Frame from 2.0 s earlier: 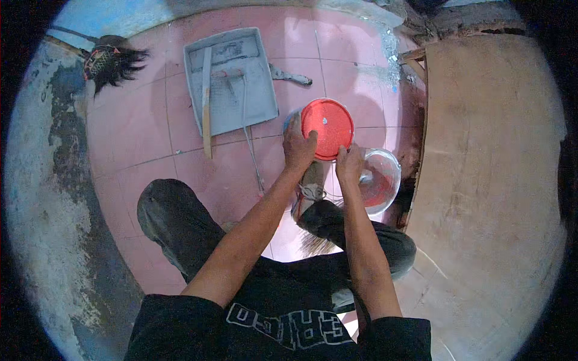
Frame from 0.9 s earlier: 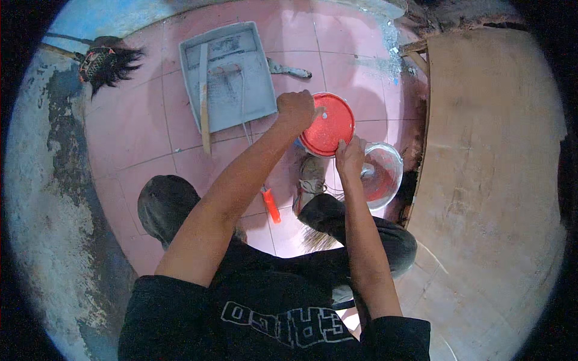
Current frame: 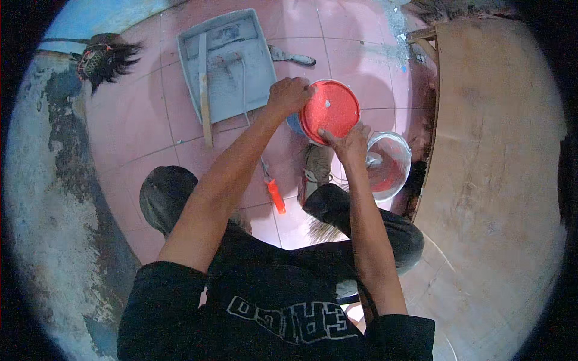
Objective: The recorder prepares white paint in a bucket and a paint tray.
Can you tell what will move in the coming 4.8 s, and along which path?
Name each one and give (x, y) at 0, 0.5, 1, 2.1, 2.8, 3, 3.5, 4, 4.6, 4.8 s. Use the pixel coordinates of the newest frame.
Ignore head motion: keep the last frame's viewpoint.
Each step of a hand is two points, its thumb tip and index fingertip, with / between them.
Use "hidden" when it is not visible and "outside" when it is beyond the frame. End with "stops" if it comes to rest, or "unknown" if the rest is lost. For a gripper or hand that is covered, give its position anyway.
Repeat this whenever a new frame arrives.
red round paint bucket lid: (330, 112) (329, 106) (329, 106) (333, 106) (331, 118) (330, 118) (343, 117) (393, 143) (393, 102) (366, 87)
left hand: (315, 88)/(302, 89) (301, 114)/(295, 103) (310, 126)/(308, 103) (317, 132)/(311, 106) (307, 115)/(302, 99) (309, 115)/(304, 98) (307, 115)/(303, 100) (311, 115)/(303, 99) (213, 131)/(205, 128) (214, 123)/(200, 124)
right hand: (321, 134)/(358, 126) (308, 126)/(327, 95) (318, 128)/(324, 102) (312, 125)/(319, 105) (307, 89)/(324, 90) (308, 92)/(325, 98) (347, 102)/(357, 104) (425, 151)/(418, 153) (413, 112)/(402, 115) (412, 132)/(403, 137)

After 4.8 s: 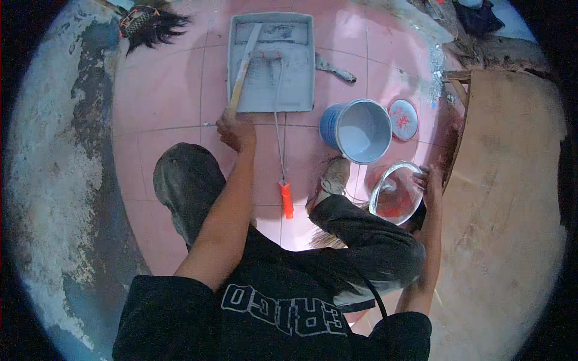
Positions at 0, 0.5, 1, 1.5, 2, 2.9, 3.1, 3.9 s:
wooden stirring stick: (241, 72) (245, 79) (353, 87) (395, 141) (373, 152) (388, 131) (381, 141) (385, 143)
left hand: (244, 113)/(230, 111) (252, 113)/(251, 118) (380, 185)/(377, 167) (145, 116)/(143, 111) (199, 150)/(193, 133) (203, 151)/(199, 133) (196, 150)/(191, 133) (199, 151)/(197, 133)
right hand: (431, 165)/(421, 168) (426, 157)/(421, 153) (364, 131)/(369, 130) (424, 153)/(429, 147) (385, 143)/(394, 147) (397, 134)/(405, 138) (386, 142)/(394, 145) (396, 144)/(408, 143)

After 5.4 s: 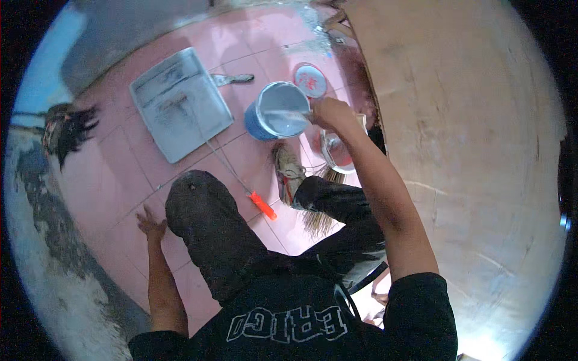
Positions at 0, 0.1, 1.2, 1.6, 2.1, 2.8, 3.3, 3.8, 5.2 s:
wooden stirring stick: (300, 116) (309, 107) (316, 119) (316, 119) (316, 119) (316, 119) (303, 91) (309, 93) (306, 87)
clear paint-stained plastic bucket: (341, 147) (341, 147) (341, 147) (341, 147) (335, 138) (327, 108) (337, 107) stops
straw hand broom: (329, 183) (329, 183) (329, 183) (352, 172) (371, 155) (371, 155) (371, 155) (371, 155) hidden
left hand: (165, 221)/(144, 205) (161, 223)/(139, 205) (157, 206)/(144, 189) (136, 153)/(129, 138) (239, 124)/(233, 129) (256, 140)/(239, 130) (253, 112)/(239, 89) (244, 140)/(235, 104) (212, 165)/(199, 127)
right hand: (318, 116)/(320, 115) (315, 113)/(317, 111) (352, 177)/(354, 175) (335, 203)/(337, 195) (345, 163)/(341, 159) (352, 136)/(349, 133) (325, 78)/(321, 76) (308, 66)/(308, 75) (303, 65)/(303, 71)

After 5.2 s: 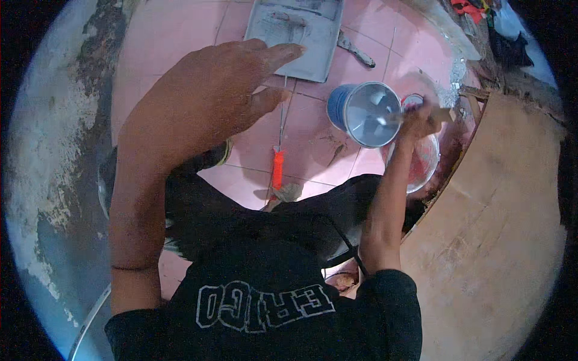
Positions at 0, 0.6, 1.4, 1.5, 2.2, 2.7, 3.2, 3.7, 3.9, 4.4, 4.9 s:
wooden stirring stick: (408, 117) (398, 108) (400, 100) (400, 103) (411, 111) (401, 102) (395, 111) (392, 123) (405, 104) (399, 100) (398, 112)
left hand: (267, 94)/(289, 52) (264, 87)/(282, 47) (261, 94)/(280, 52) (262, 95)/(279, 52) (270, 92)/(292, 49) (268, 95)/(285, 55) (276, 101)/(299, 59) (268, 100)/(287, 54) (257, 99)/(277, 51) (253, 100)/(272, 54) (272, 104)/(292, 60)
right hand: (422, 98)/(418, 104) (416, 96)/(413, 97) (417, 89)/(414, 92) (418, 89)/(413, 94) (421, 91)/(416, 95) (417, 85)/(412, 91) (417, 106)/(417, 106) (406, 107)/(404, 116) (415, 87)/(413, 89) (420, 85)/(413, 86) (411, 99)/(410, 104)

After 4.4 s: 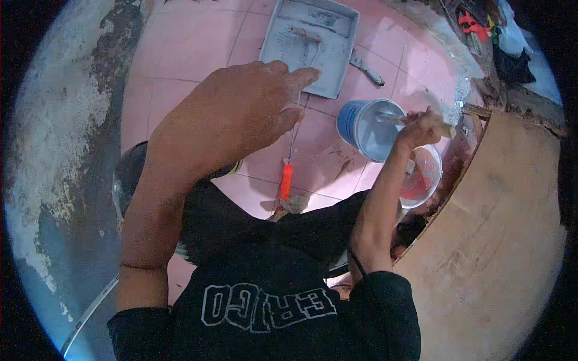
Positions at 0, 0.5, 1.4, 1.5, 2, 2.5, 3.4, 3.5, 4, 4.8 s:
wooden stirring stick: (411, 123) (410, 134) (414, 124) (402, 140) (417, 125) (420, 124) (425, 140) (422, 126) (421, 127) (405, 152)
left hand: (287, 114)/(308, 73) (305, 120)/(326, 80) (301, 121)/(320, 79) (303, 120)/(324, 80) (301, 124)/(321, 82) (301, 126)/(319, 82) (299, 118)/(321, 77) (290, 121)/(311, 80) (287, 122)/(312, 81) (307, 118)/(329, 79)
right hand: (432, 109)/(425, 110) (422, 122)/(421, 126) (434, 113)/(428, 119) (425, 128)/(419, 137) (438, 114)/(430, 121) (436, 107)/(429, 117) (432, 123)/(432, 128) (437, 108)/(434, 111) (436, 111)/(434, 114) (425, 145)/(421, 147)

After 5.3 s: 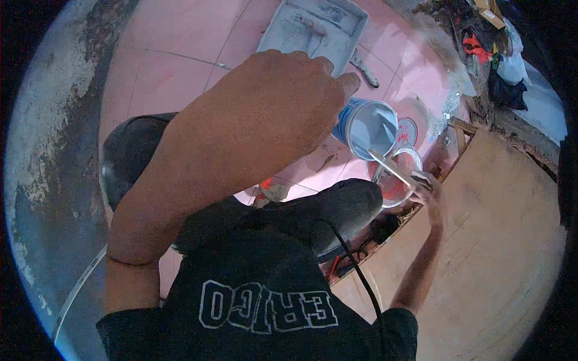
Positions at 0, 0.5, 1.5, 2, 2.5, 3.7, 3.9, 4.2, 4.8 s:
wooden stirring stick: (391, 168) (386, 157) (404, 133) (402, 146) (390, 156) (386, 137) (396, 154) (401, 149) (401, 145)
left hand: (318, 117)/(346, 80) (320, 126)/(342, 94) (314, 119)/(332, 90) (324, 118)/(339, 96) (320, 123)/(331, 102) (320, 121)/(327, 98) (330, 126)/(341, 105) (323, 126)/(332, 104) (322, 125)/(333, 103)
right hand: (420, 180)/(417, 173) (395, 164)/(397, 149) (405, 132)/(413, 136) (402, 149)/(409, 147) (395, 156)/(398, 152) (392, 143)/(395, 142) (395, 156)/(401, 150) (401, 151)/(404, 146) (403, 148)/(401, 139)

